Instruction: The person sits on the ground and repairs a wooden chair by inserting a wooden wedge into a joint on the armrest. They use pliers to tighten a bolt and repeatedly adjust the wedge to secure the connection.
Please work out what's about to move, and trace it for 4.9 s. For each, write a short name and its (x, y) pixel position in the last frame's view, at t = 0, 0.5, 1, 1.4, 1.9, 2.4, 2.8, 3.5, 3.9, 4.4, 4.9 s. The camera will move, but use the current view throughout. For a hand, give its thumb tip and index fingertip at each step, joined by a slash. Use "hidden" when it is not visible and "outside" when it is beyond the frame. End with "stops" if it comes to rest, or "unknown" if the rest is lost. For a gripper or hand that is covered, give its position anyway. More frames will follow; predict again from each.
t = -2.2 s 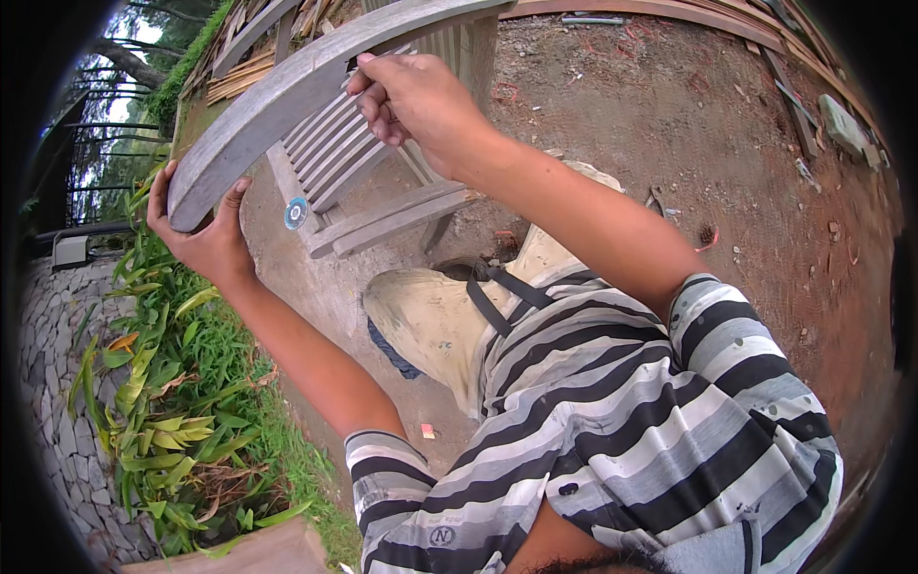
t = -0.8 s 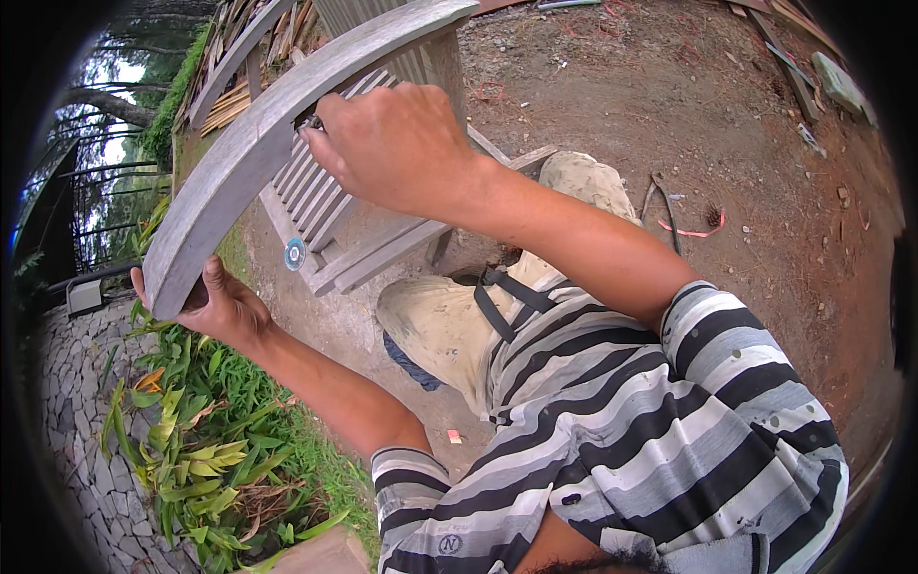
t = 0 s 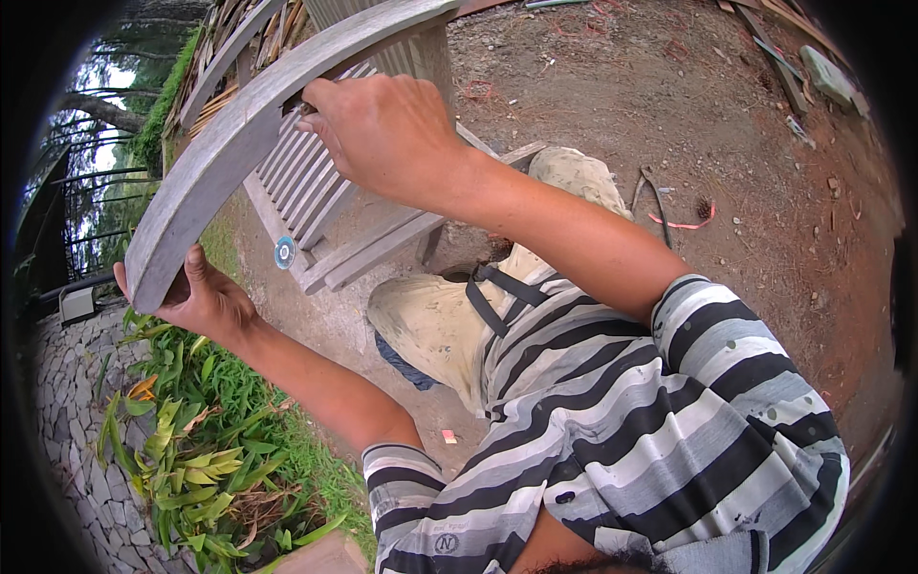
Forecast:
curved wooden chair armrest: (250, 115) (163, 103) outside outside outside outside outside outside (228, 97) (244, 102) (251, 12)
long metal pincer pliers: (648, 201) (648, 201) (633, 185) (625, 185) (611, 110) outside (433, 87) (265, 216) (378, 57) (475, 25) (413, 63)
small metal bolt: (298, 109) outside stops
left hand: (189, 246)/(126, 267) (86, 215)/(93, 160) unknown
right hand: (308, 131)/(332, 113) (639, 202)/(667, 193) (643, 209)/(662, 202) (645, 197)/(653, 201) (646, 136)/(643, 133) outside (515, 91)/(490, 114) (534, 199)/(510, 162) (560, 175)/(541, 134) (555, 159)/(539, 121) (534, 125)/(497, 64)

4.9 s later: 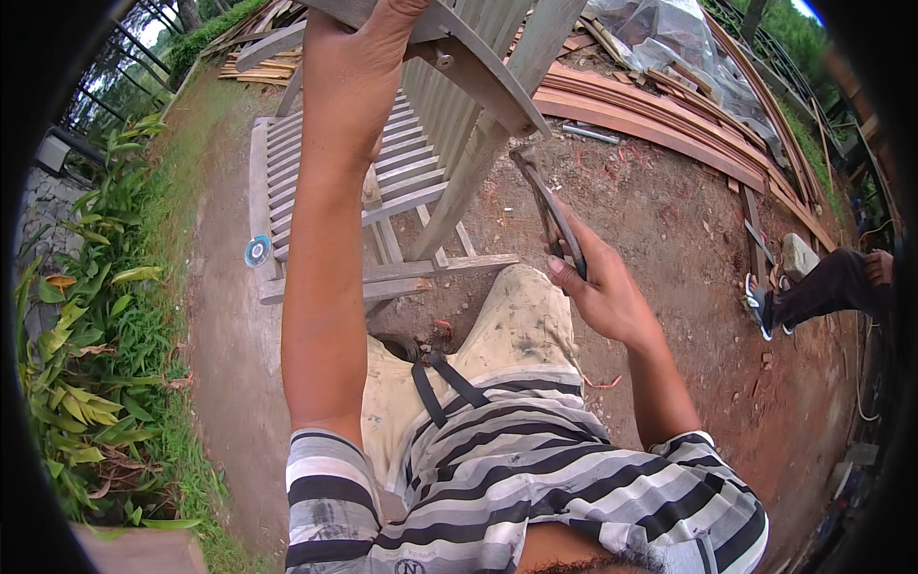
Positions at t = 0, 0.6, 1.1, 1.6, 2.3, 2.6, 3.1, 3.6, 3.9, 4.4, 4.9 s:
curved wooden chair armrest: (430, 29) (427, 8) outside (231, 94) (357, 149) (358, 171) (358, 187) (374, 198) (390, 202) (381, 202) (385, 195)
long metal pincer pliers: (552, 212) (533, 195) (494, 202) (432, 246) (421, 269) (423, 289) (433, 296) (451, 294) (461, 282) (457, 282) (447, 293)
long narrow wooden stick: (372, 184) (372, 184) (372, 184) (372, 184) (372, 184) (372, 184) (372, 184) (372, 184) (372, 184) (372, 184) (336, 142)
small metal bolt: (445, 60) (445, 60) hidden hidden (382, 179) (390, 188) (405, 203) hidden hidden hidden (416, 207)
left hand: outside outside outside (332, 67)/(349, 46) (321, 175)/(337, 148) (345, 200)/(365, 170) (369, 216)/(377, 184) (390, 222)/(394, 193) (391, 231)/(409, 206) (384, 227)/(400, 203) (403, 215)/(382, 192)
right hand: (553, 263)/(550, 196) (559, 243)/(528, 147) (575, 203)/(486, 99) (472, 267)/(425, 164) (419, 300)/(411, 229) (440, 292)/(404, 243) (456, 292)/(416, 248) (466, 281)/(432, 251) (460, 304)/(457, 253) (462, 293)/(445, 242) (450, 286)/(432, 248)

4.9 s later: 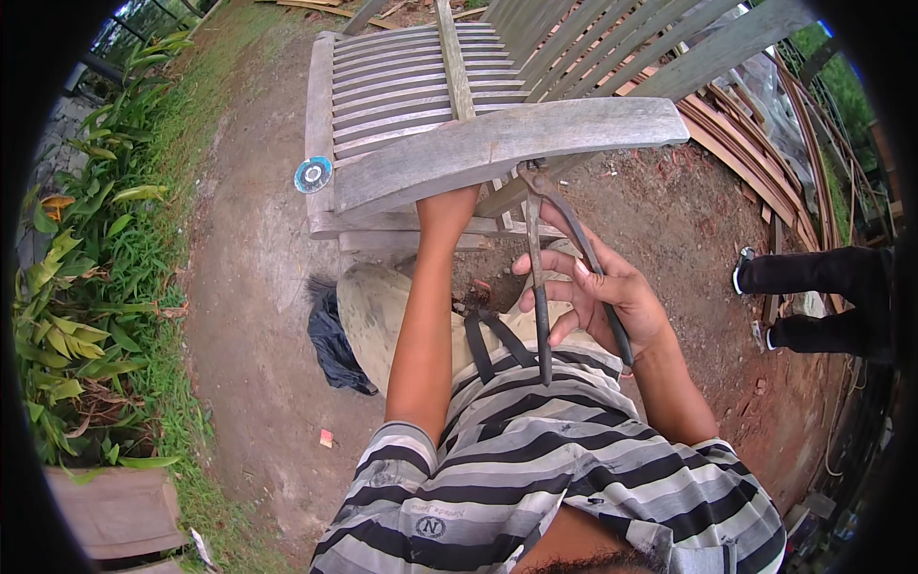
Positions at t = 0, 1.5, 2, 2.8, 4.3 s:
long narrow wooden stick: (456, 69) (411, 88) stops
left hand: (489, 166)/(469, 136) (347, 230)/(314, 212) (527, 188)/(558, 189) (535, 175)/(566, 184) (508, 157)/(553, 175)
right hand: (581, 261)/(543, 212) (585, 265)/(549, 211) (574, 262)/(547, 213) (559, 269)/(557, 214) (556, 271)/(556, 209)

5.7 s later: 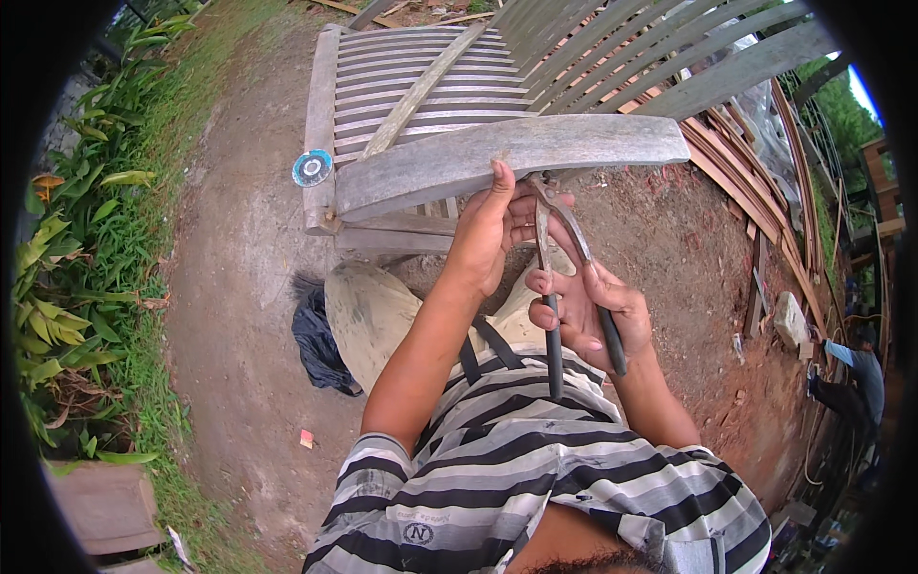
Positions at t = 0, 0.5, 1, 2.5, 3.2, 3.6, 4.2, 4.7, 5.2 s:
long metal pincer pliers: (569, 276) (568, 279) (552, 281) (568, 279) (562, 267) (567, 284) (620, 291) hidden hidden
left hand: (492, 158)/(554, 187) (494, 159)/(550, 183) (490, 156)/(549, 183) (489, 155)/(548, 182) (487, 155)/(544, 182) (532, 177)/(552, 192) (535, 177)/(538, 184) (533, 175)/(543, 181) (521, 168)/(532, 171)
right hand: (596, 271)/(546, 224) (601, 274)/(553, 221) (578, 290)/(539, 221) (581, 273)/(542, 222) (552, 278)/(549, 223) (581, 301)/(553, 234) (616, 312)/(620, 268) (610, 314)/(621, 295) (572, 132)/(565, 104)

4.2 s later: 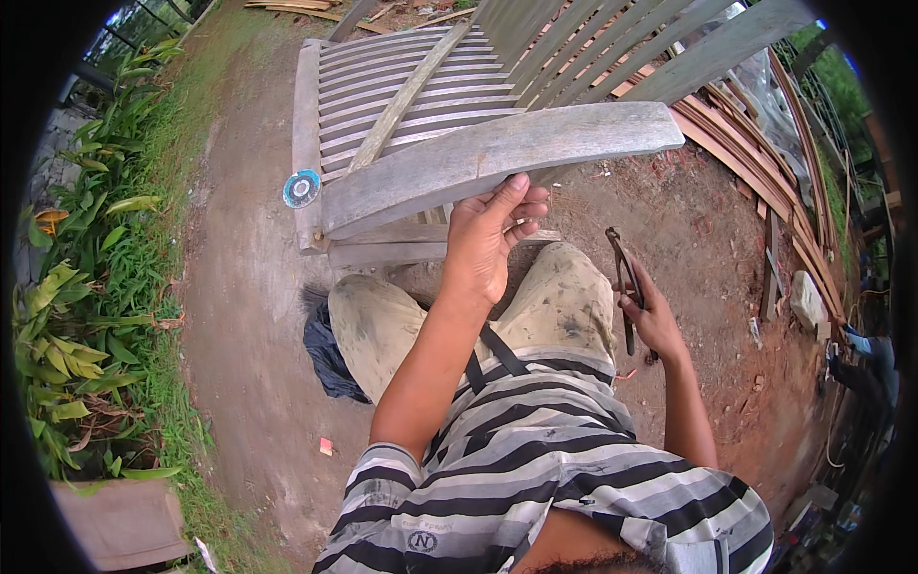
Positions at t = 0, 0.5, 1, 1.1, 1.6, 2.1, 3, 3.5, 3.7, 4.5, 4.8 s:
curved wooden chair armrest: (495, 151) (495, 151) (494, 152) (494, 152) (490, 154) (485, 157) (529, 139) (546, 131) (549, 129) (555, 131) (557, 131)
long metal pincer pliers: (628, 287) hidden hidden hidden hidden hidden (608, 344) stops
small metal bolt: hidden hidden (523, 172) (524, 173) (511, 177) hidden hidden (496, 173) (495, 171) hidden hidden
left hand: (525, 178)/(531, 184) (523, 176)/(535, 181) (511, 169)/(522, 171) (511, 170)/(523, 172) (509, 183)/(534, 183) outside (501, 441)/(596, 279) (462, 184)/(458, 117) (465, 185)/(457, 118) (499, 183)/(492, 121) (496, 184)/(481, 128)
right hand: (626, 307)/(629, 262) (623, 308)/(634, 287) (557, 128)/(548, 98) (549, 130)/(545, 104) (543, 128)/(542, 103) (549, 120)/(546, 100) (509, 183)/(515, 174) (490, 185)/(506, 199) (491, 180)/(503, 196) (496, 179)/(501, 193) (505, 184)/(508, 195)

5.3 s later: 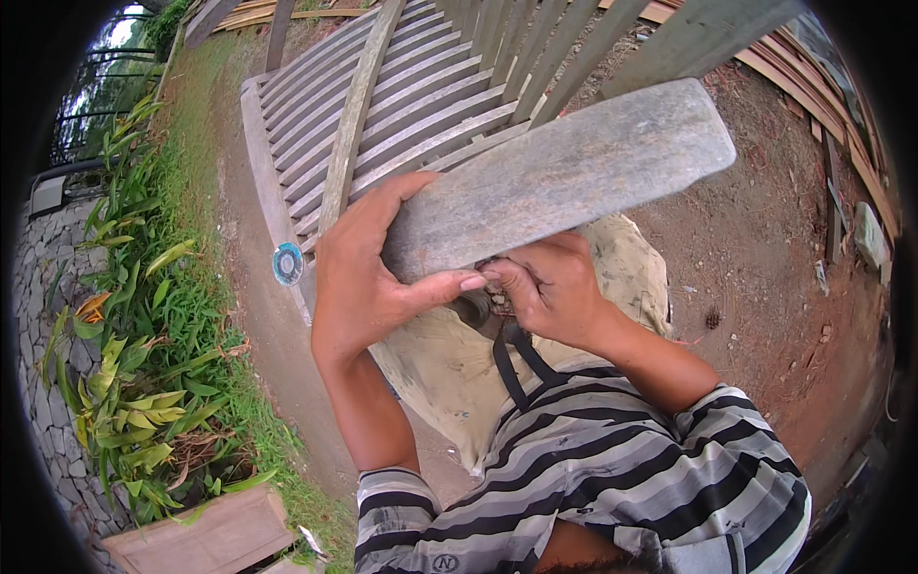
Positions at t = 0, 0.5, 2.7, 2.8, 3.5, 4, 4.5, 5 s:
curved wooden chair armrest: (552, 179) (504, 234) hidden hidden (449, 211) stops
small wooden wedge block: hidden hidden (562, 320) (562, 320) (553, 298) (529, 247) (546, 209) (543, 205)
left hand: (478, 280)/(432, 187) (490, 289)/(439, 224) (352, 407)/(346, 409) (359, 410)/(349, 412) (469, 315)/(471, 274) (428, 264)/(440, 230) (453, 251)/(483, 213) (488, 250)/(496, 226)
right hand: (485, 272)/(481, 257) (559, 348)/(539, 350) unknown

